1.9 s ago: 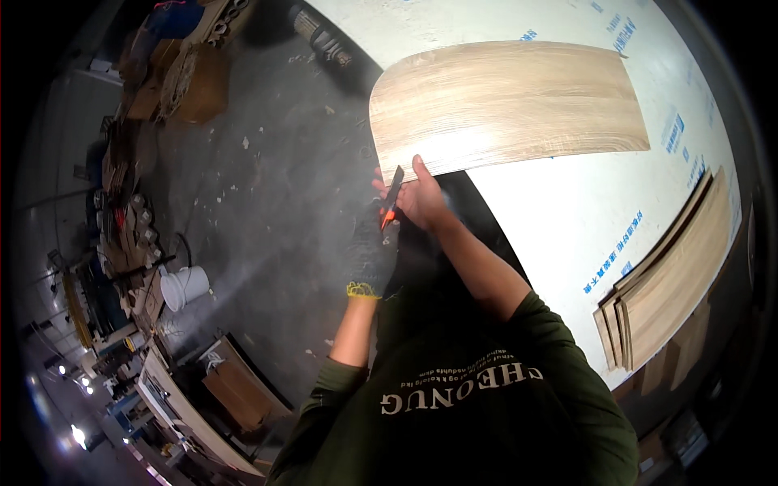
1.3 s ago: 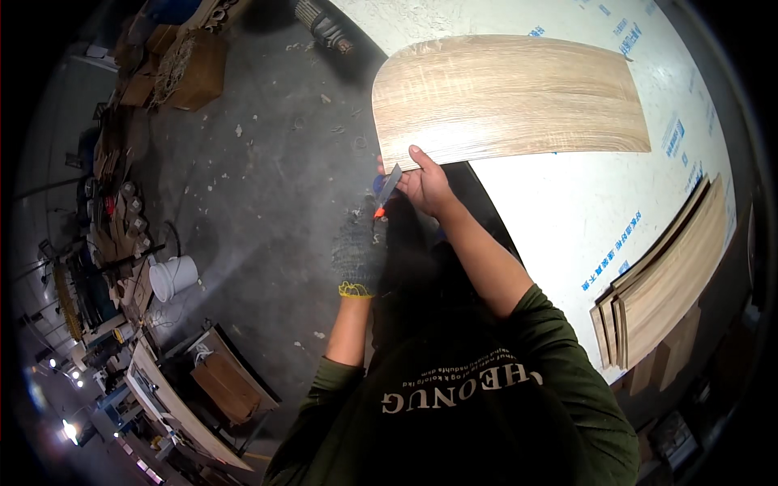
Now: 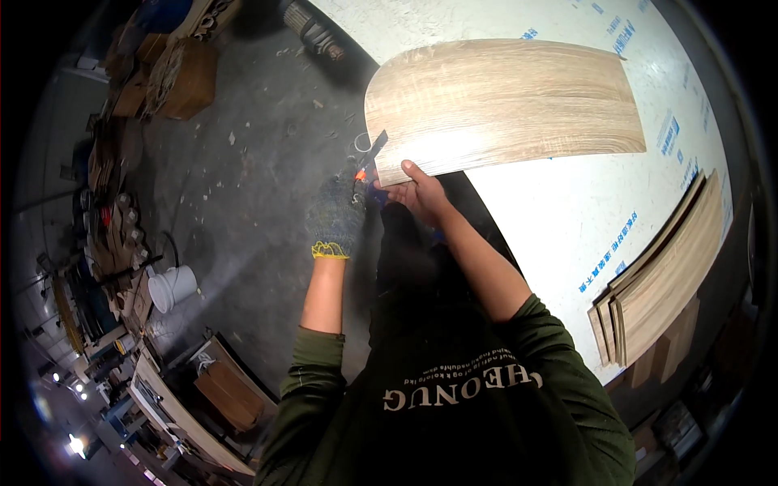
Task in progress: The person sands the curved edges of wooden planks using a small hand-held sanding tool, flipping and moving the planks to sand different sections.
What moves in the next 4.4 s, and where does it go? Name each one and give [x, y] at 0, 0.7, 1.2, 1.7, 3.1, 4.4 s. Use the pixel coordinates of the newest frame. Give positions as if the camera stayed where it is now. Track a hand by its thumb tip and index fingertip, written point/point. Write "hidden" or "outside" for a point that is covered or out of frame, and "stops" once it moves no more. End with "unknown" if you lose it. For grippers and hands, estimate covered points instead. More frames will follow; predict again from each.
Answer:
light wood plank with a rounded corner: [504, 106] [508, 106] [475, 111] [475, 107] [477, 119] [448, 132]
black and orange utility knife: [360, 180] [351, 134] [354, 218] [342, 193] [362, 204] [365, 176]
left hand: [362, 184]/[352, 160] [352, 135]/[341, 122] [358, 219]/[344, 197] [343, 195]/[333, 173] [364, 208]/[358, 184] [370, 178]/[364, 157]
right hand: [403, 160]/[383, 162] [409, 176]/[393, 177] [418, 222]/[416, 224] [418, 230]/[418, 228] [444, 268]/[433, 262] [472, 278]/[473, 267]

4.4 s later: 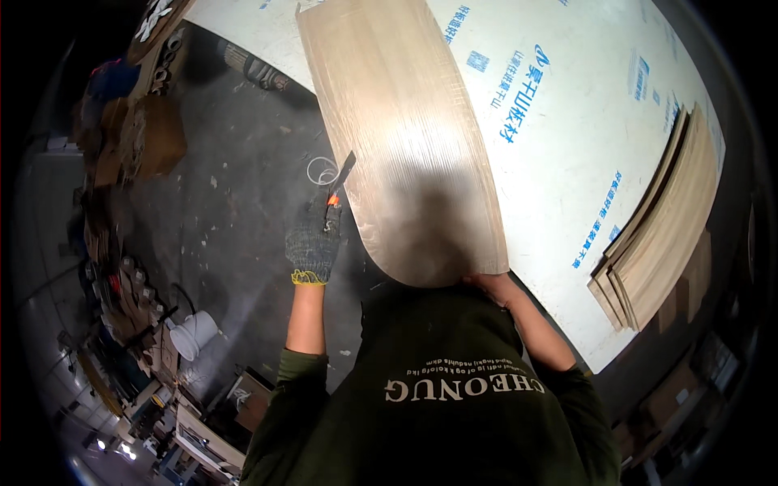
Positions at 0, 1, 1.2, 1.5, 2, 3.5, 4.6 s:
light wood plank with a rounded corner: [407, 134] [403, 128] [403, 131] [401, 128] [420, 134] [422, 127] [415, 121]
black and orange utility knife: [332, 205] [316, 154] [307, 126] [295, 94] [341, 160] [293, 183] hidden
left hand: [337, 205]/[326, 187] [318, 156]/[307, 145] [309, 127]/[297, 113] [298, 97]/[288, 84] [366, 155]/[363, 163] [296, 188]/[289, 163] [316, 200]/[315, 191]
right hand: [463, 274]/[464, 262] [455, 276]/[455, 259] [455, 278]/[457, 262] [455, 281]/[455, 267] [544, 229]/[532, 230] [438, 71]/[447, 53] [436, 72]/[447, 54]

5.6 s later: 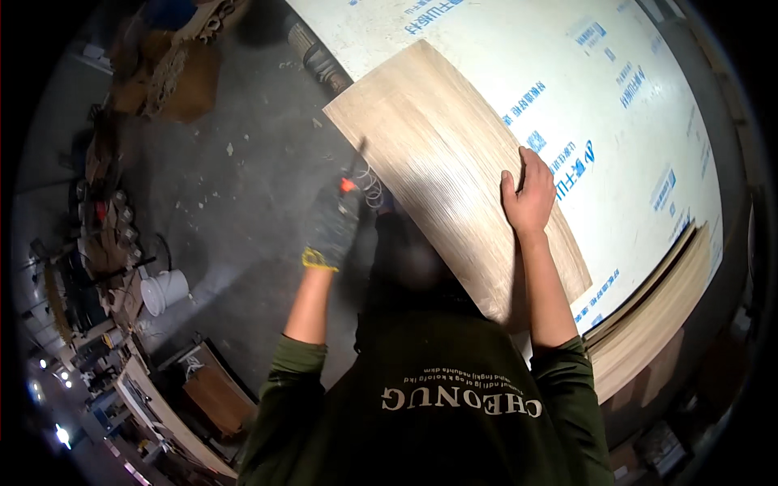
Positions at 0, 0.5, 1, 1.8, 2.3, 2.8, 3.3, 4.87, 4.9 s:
light wood plank with a rounded corner: [456, 182] [461, 187] [461, 186] [457, 187] [455, 185] [454, 184] [455, 183] [467, 170] [468, 169]
black and orange utility knife: [346, 188] [361, 189] [361, 188] [345, 171] [331, 159] [321, 148] [313, 141] hidden hidden
left hand: [353, 188]/[340, 177] [367, 192]/[351, 177] [365, 190]/[351, 173] [350, 173]/[335, 159] [336, 160]/[319, 146] [326, 147]/[311, 138] [320, 138]/[303, 128] [371, 180]/[380, 158] [387, 182]/[399, 160]
right hand: [509, 174]/[524, 150] [514, 179]/[528, 156] [518, 180]/[531, 157] [517, 181]/[530, 158] [517, 182]/[531, 158] [518, 182]/[531, 159] [519, 183]/[532, 160] [530, 185]/[540, 162] [531, 185]/[541, 162]

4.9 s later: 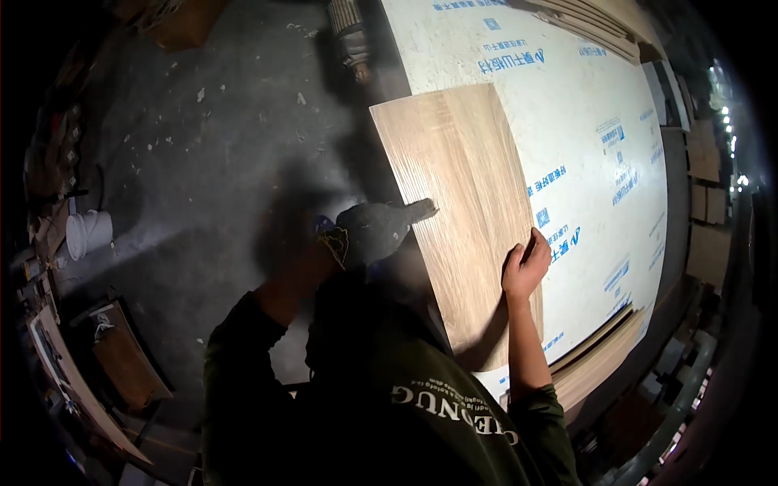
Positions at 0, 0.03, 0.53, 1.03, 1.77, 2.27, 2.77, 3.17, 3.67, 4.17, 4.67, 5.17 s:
light wood plank with a rounded corner: [464, 213] [465, 212] [468, 215] [469, 215] [464, 213] [462, 215] [457, 218] [462, 224] [470, 226] [475, 226] [494, 230] [497, 236]
black and orange utility knife: hidden hidden [364, 116] hidden hidden [307, 176] [375, 333] [372, 338] [370, 345] [367, 350] [361, 323] [353, 291]
left hand: [378, 198]/[396, 179] [395, 207]/[417, 189] [367, 115]/[368, 95] [379, 136]/[384, 117] [366, 113]/[373, 92] [368, 125]/[384, 101] [443, 317]/[441, 306] [399, 215]/[395, 203] [419, 231]/[433, 218] [431, 343]/[424, 338] [439, 232]/[449, 208] [414, 284]/[424, 268]
right hand: [519, 246]/[534, 229] [519, 246]/[535, 229] [521, 248]/[536, 231] [521, 246]/[536, 228] [519, 242]/[533, 225] [517, 242]/[533, 225] [514, 239]/[530, 221] [516, 244]/[535, 228] [499, 335]/[528, 321] [501, 335]/[528, 321] [464, 340]/[501, 329] [447, 352]/[478, 318]

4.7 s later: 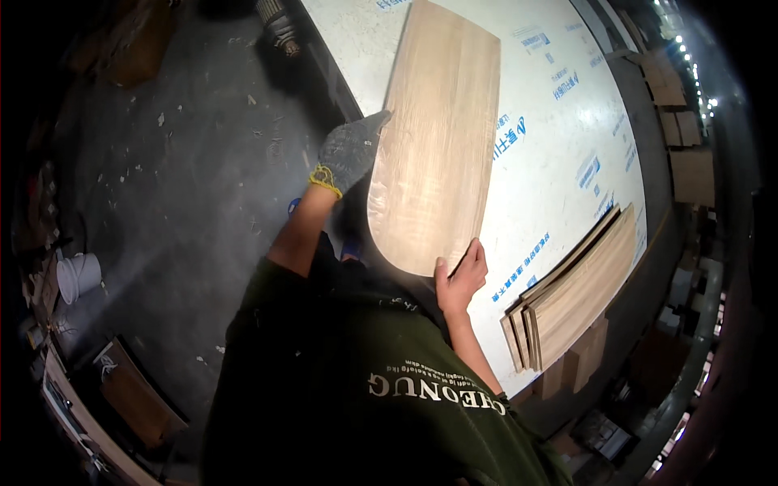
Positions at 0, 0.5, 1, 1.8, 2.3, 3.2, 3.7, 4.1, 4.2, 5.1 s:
light wood plank with a rounded corner: [438, 140] [441, 142] [430, 135] [422, 123] [410, 102] [401, 97] [400, 98] [399, 98] [399, 98] [406, 83]
black and orange utility knife: [324, 256] [310, 222] [298, 187] [277, 164] [291, 203] [321, 273] [310, 259] [301, 271] [299, 274] [284, 294]
left hand: [375, 138]/[379, 116] [368, 202]/[375, 186] [356, 158]/[372, 139] [336, 128]/[346, 110] [310, 211]/[324, 195] [373, 254]/[395, 233] [357, 221]/[368, 200] [311, 178]/[315, 157] [311, 166]/[312, 144] [277, 273]/[280, 262]
right hand: [441, 262]/[478, 241] [425, 276]/[447, 230] [414, 271]/[435, 227] [429, 245]/[427, 179] [397, 214]/[403, 151] [393, 198]/[398, 144] unknown

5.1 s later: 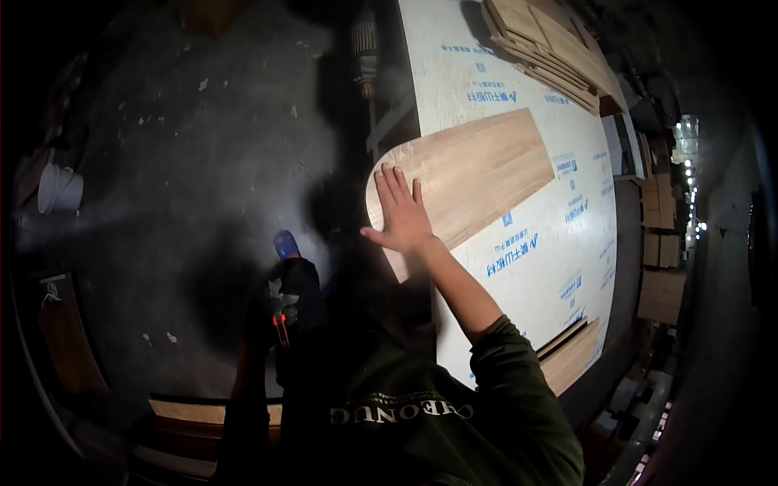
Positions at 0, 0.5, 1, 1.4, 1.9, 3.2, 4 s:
light wood plank with a rounded corner: [468, 180] [466, 177] [473, 180] [461, 185] [459, 183] [471, 237] [450, 222]
black and orange utility knife: [280, 321] [277, 302] [286, 308] [311, 310] [348, 312] [307, 320] [363, 328]
left hand: [280, 299]/[284, 288] [283, 291]/[290, 296] [288, 297]/[298, 300] [355, 218]/[365, 193] [401, 299]/[418, 279] [313, 269]/[322, 266] [415, 279]/[402, 279]
right hand: [364, 229]/[381, 174] [370, 200]/[379, 162] [366, 202]/[387, 160] [430, 239]/[448, 211] [435, 231]/[456, 205] [426, 213]/[455, 190] [479, 270]/[491, 265]

